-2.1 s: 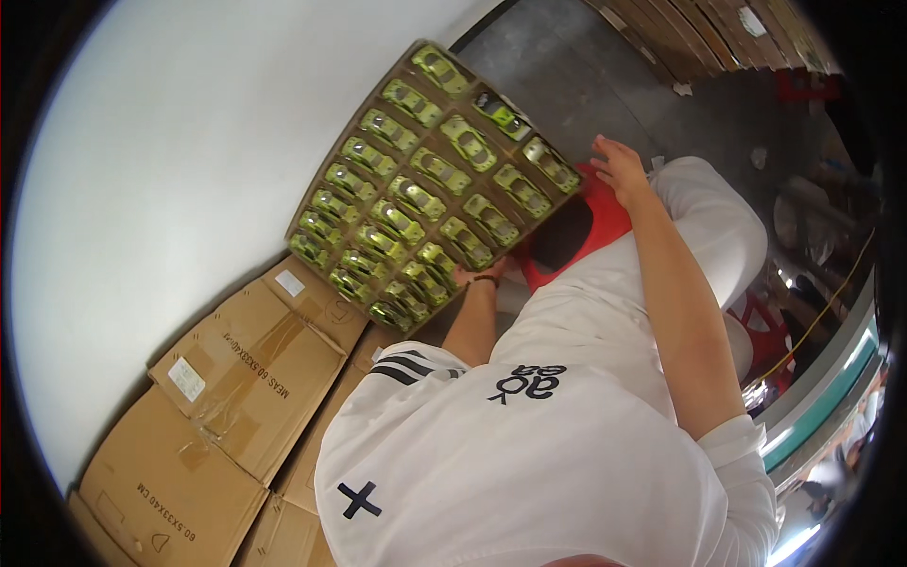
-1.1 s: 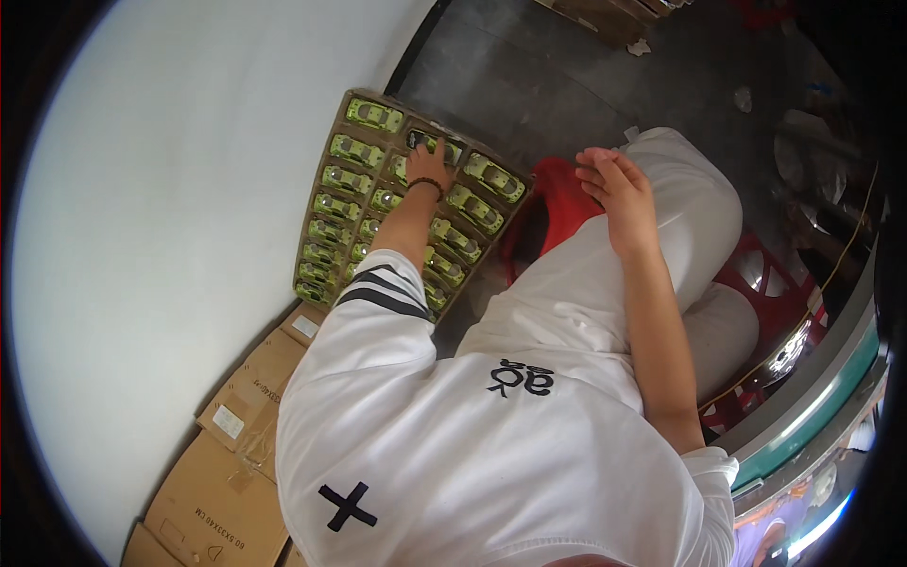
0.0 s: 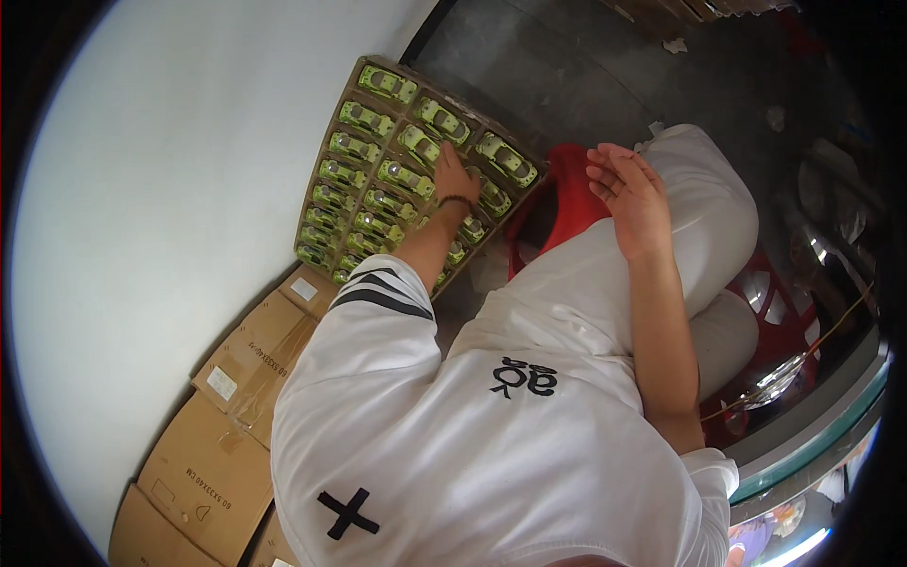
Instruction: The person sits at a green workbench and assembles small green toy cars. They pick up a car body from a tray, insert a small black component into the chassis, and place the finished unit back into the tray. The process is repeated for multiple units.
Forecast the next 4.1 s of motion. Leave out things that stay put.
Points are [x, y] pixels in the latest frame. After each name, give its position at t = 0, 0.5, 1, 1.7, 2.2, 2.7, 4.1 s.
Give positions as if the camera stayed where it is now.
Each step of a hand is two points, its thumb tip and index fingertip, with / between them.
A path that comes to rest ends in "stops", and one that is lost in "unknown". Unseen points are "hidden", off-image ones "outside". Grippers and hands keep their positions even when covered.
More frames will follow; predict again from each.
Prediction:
left hand: [475, 173]/[451, 141] [508, 202]/[476, 183] [440, 158]/[414, 144] [439, 164]/[421, 141] [495, 126]/[448, 112] [499, 150]/[453, 126] [543, 184]/[542, 167]
right hand: [618, 154]/[603, 147] [613, 155]/[599, 151] [611, 151]/[599, 149] [609, 149]/[599, 149] [608, 151]/[594, 151] [598, 146]/[584, 146] [691, 191]/[682, 181]

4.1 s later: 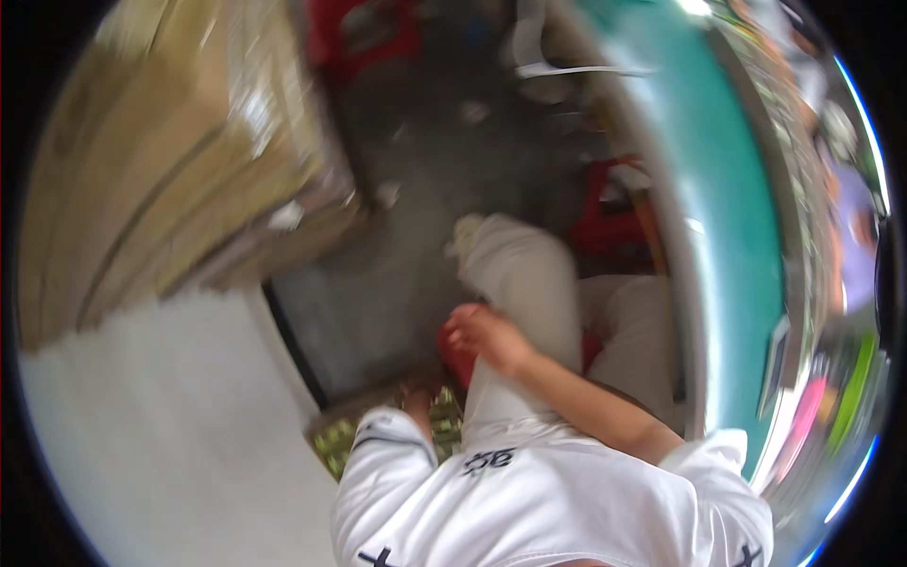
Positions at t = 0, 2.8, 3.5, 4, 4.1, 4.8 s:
green toy car body shell: hidden [808, 309] [808, 309] [808, 309] [803, 303] [824, 329]
small black plastic window piece: hidden hidden [823, 398] [805, 375] [806, 375] [814, 376]

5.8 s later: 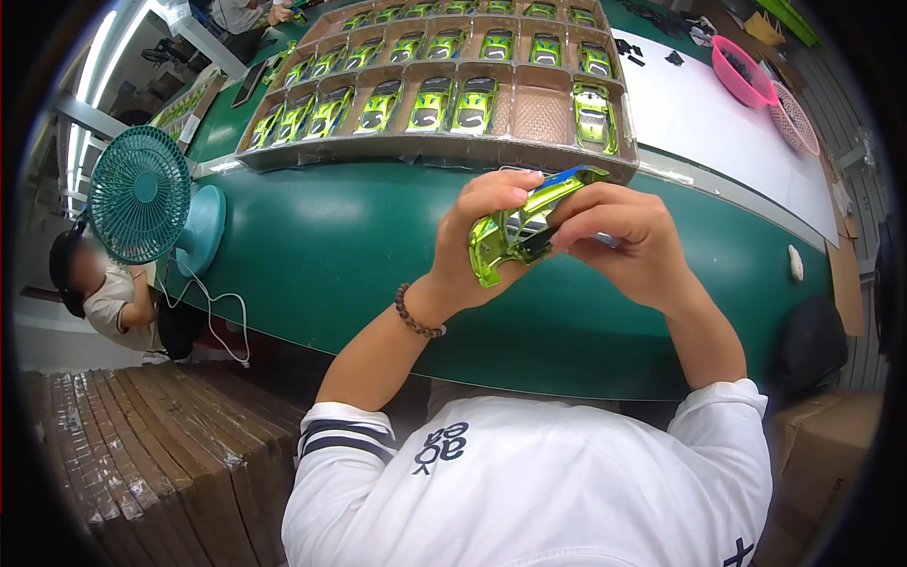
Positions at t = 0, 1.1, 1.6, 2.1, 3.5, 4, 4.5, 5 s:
green toy car body shell: [533, 223] [552, 233] [553, 228] [546, 221] [561, 229] [576, 243] [580, 258] [582, 262]
left hand: [550, 254]/[523, 193] [550, 252]/[553, 234] [547, 243]/[550, 220] [541, 231]/[546, 208] [566, 258]/[545, 183] [559, 271]/[563, 259] [565, 289]/[565, 274] [562, 285]/[587, 240]
right hand: [568, 242]/[561, 234] [557, 233]/[552, 227] [561, 220]/[551, 208] [554, 212]/[552, 189] [568, 257]/[567, 246] [589, 267]/[595, 266] [579, 286]/[590, 285] [599, 253]/[606, 234]

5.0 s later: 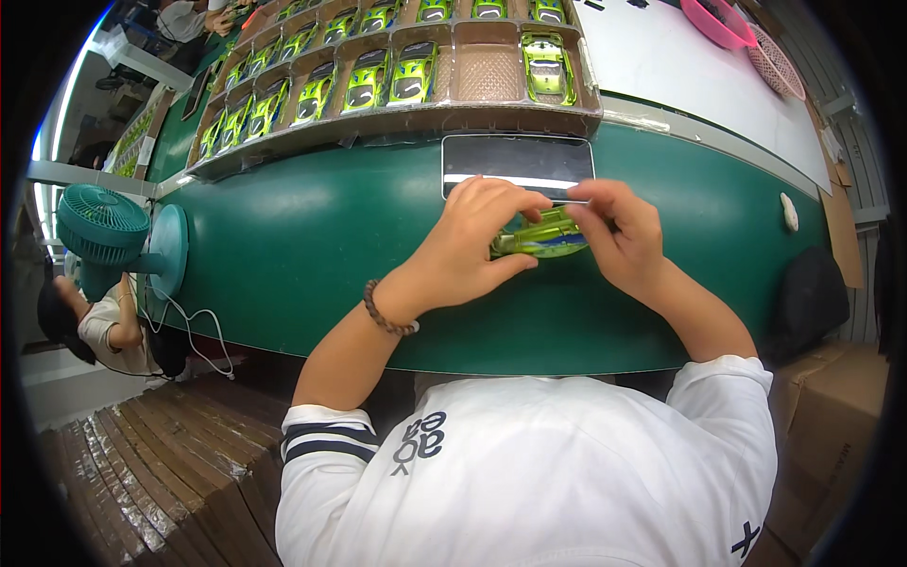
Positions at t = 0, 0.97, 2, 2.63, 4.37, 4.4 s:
green toy car body shell: [541, 232] [552, 296] [542, 340] [544, 347] [521, 223] [519, 219]
left hand: [527, 256]/[547, 205] [526, 300]/[546, 264] [514, 312]/[536, 286] [509, 306]/[534, 289] [515, 286]/[492, 212] [515, 282]/[490, 211]
right hand: [563, 218]/[568, 196] [545, 205]/[548, 189] [566, 321]/[516, 296] [542, 313]/[511, 300] [572, 257]/[564, 250] [570, 263]/[566, 256]

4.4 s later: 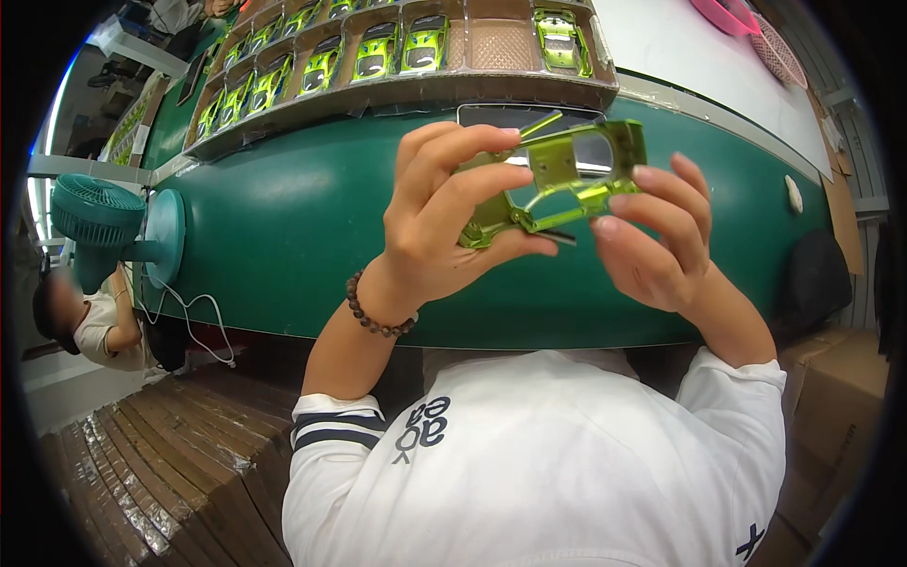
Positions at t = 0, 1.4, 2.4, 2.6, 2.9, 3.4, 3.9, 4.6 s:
green toy car body shell: [550, 181] [560, 163] [590, 177] [578, 166] [557, 151] [587, 153] [593, 176] [613, 280]
small black plastic window piece: [557, 237] hidden [589, 236] [578, 226] [571, 211] [581, 205] [564, 199] [575, 293]
left hand: [543, 248]/[524, 169] [570, 255]/[549, 139] [557, 233]/[547, 168] [542, 216]/[525, 158] [541, 212]/[552, 183] [540, 206]/[568, 182] [550, 217]/[569, 182] [564, 300]/[579, 292]
right hand: [599, 229]/[600, 218] [542, 216]/[559, 210] [556, 243]/[569, 209] [564, 238]/[573, 205] [569, 223]/[576, 199] [575, 214]/[578, 187] [568, 219]/[578, 197] [615, 200]/[597, 171]

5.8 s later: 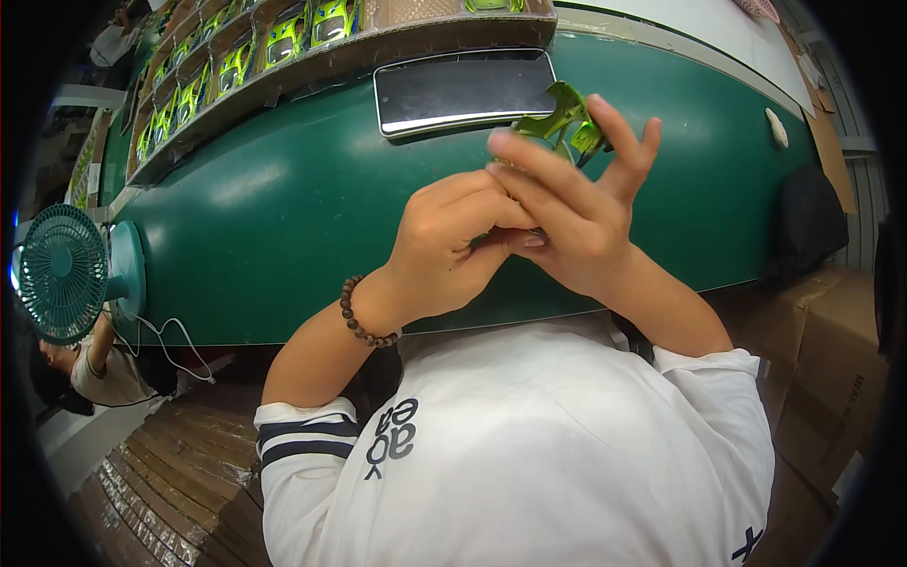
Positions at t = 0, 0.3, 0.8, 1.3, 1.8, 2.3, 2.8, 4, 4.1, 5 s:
green toy car body shell: [553, 149] [538, 150] [545, 166] [538, 171] [540, 150] [506, 169] [503, 168] [509, 177] stops
small black plastic window piece: hidden hidden [528, 235] [532, 246] [477, 167] hidden hidden hidden hidden hidden
left hand: [525, 238]/[530, 227] [516, 243]/[539, 224] [523, 246]/[510, 165] [530, 255]/[502, 165] [480, 191]/[508, 137] [418, 132]/[525, 142] [501, 250]/[482, 133] [512, 222]/[495, 145] [511, 221]/[495, 143] [514, 205]/[493, 141]
right hand: [491, 219]/[513, 171] [537, 259]/[706, 98] [563, 229]/[611, 89] [566, 225]/[598, 92] [577, 176]/[581, 107] [564, 180]/[550, 104] outside [516, 147]/[505, 140] [517, 147]/[507, 142] [508, 147]/[508, 130]

